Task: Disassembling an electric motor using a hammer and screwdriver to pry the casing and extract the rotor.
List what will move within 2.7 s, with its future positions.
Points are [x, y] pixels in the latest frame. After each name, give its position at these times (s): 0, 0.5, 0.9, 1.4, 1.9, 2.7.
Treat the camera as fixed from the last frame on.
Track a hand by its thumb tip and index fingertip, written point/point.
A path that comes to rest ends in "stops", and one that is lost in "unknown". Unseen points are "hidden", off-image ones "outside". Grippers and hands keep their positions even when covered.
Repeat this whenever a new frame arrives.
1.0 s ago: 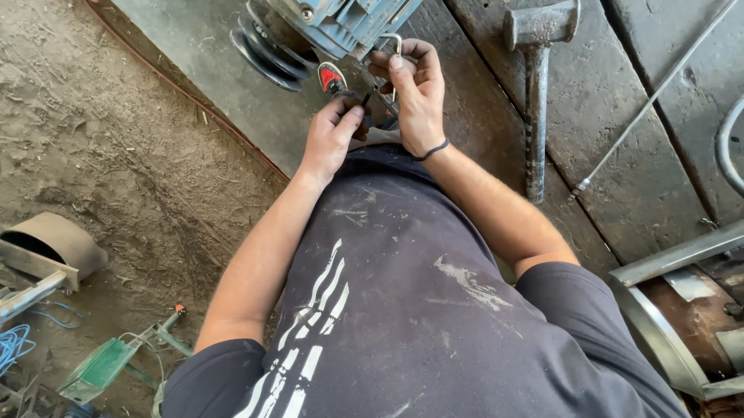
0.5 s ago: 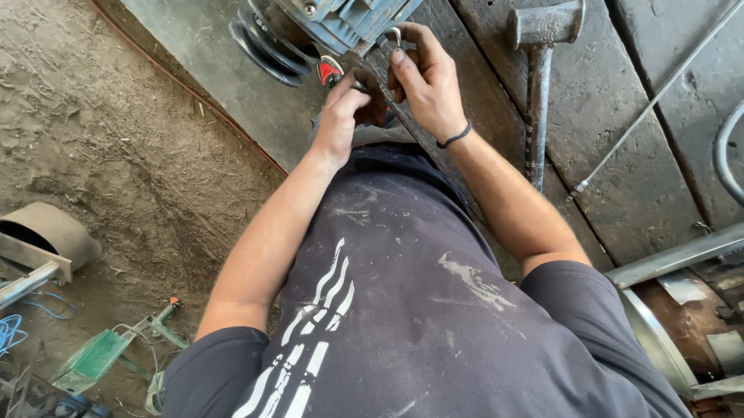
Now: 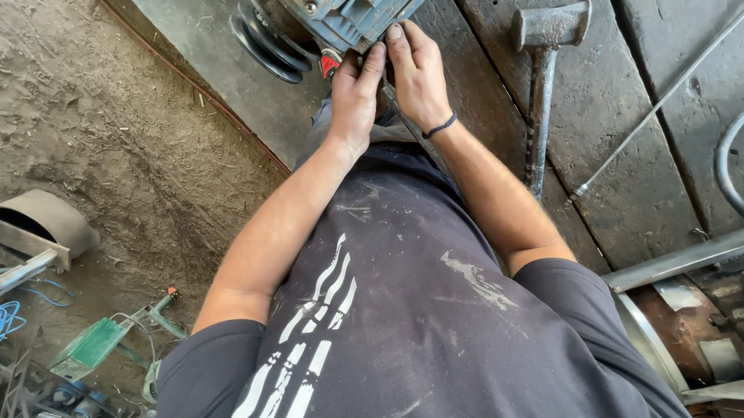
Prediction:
silver L-shaped hex key: [414, 52] [427, 62] [437, 69] [436, 35] stops
small metal bolt: hidden hidden [371, 71] [390, 105] [399, 117] [399, 123]
left hand: [379, 49]/[381, 32] [375, 48]/[383, 43] [396, 70]/[402, 76] [411, 108]/[414, 100] [391, 124]/[398, 107] [388, 125]/[396, 126]
right hand: [392, 28]/[392, 54] [394, 39]/[408, 68] [435, 71]/[451, 75] [414, 106]/[410, 93] [401, 119]/[403, 107] [401, 125]/[407, 118]

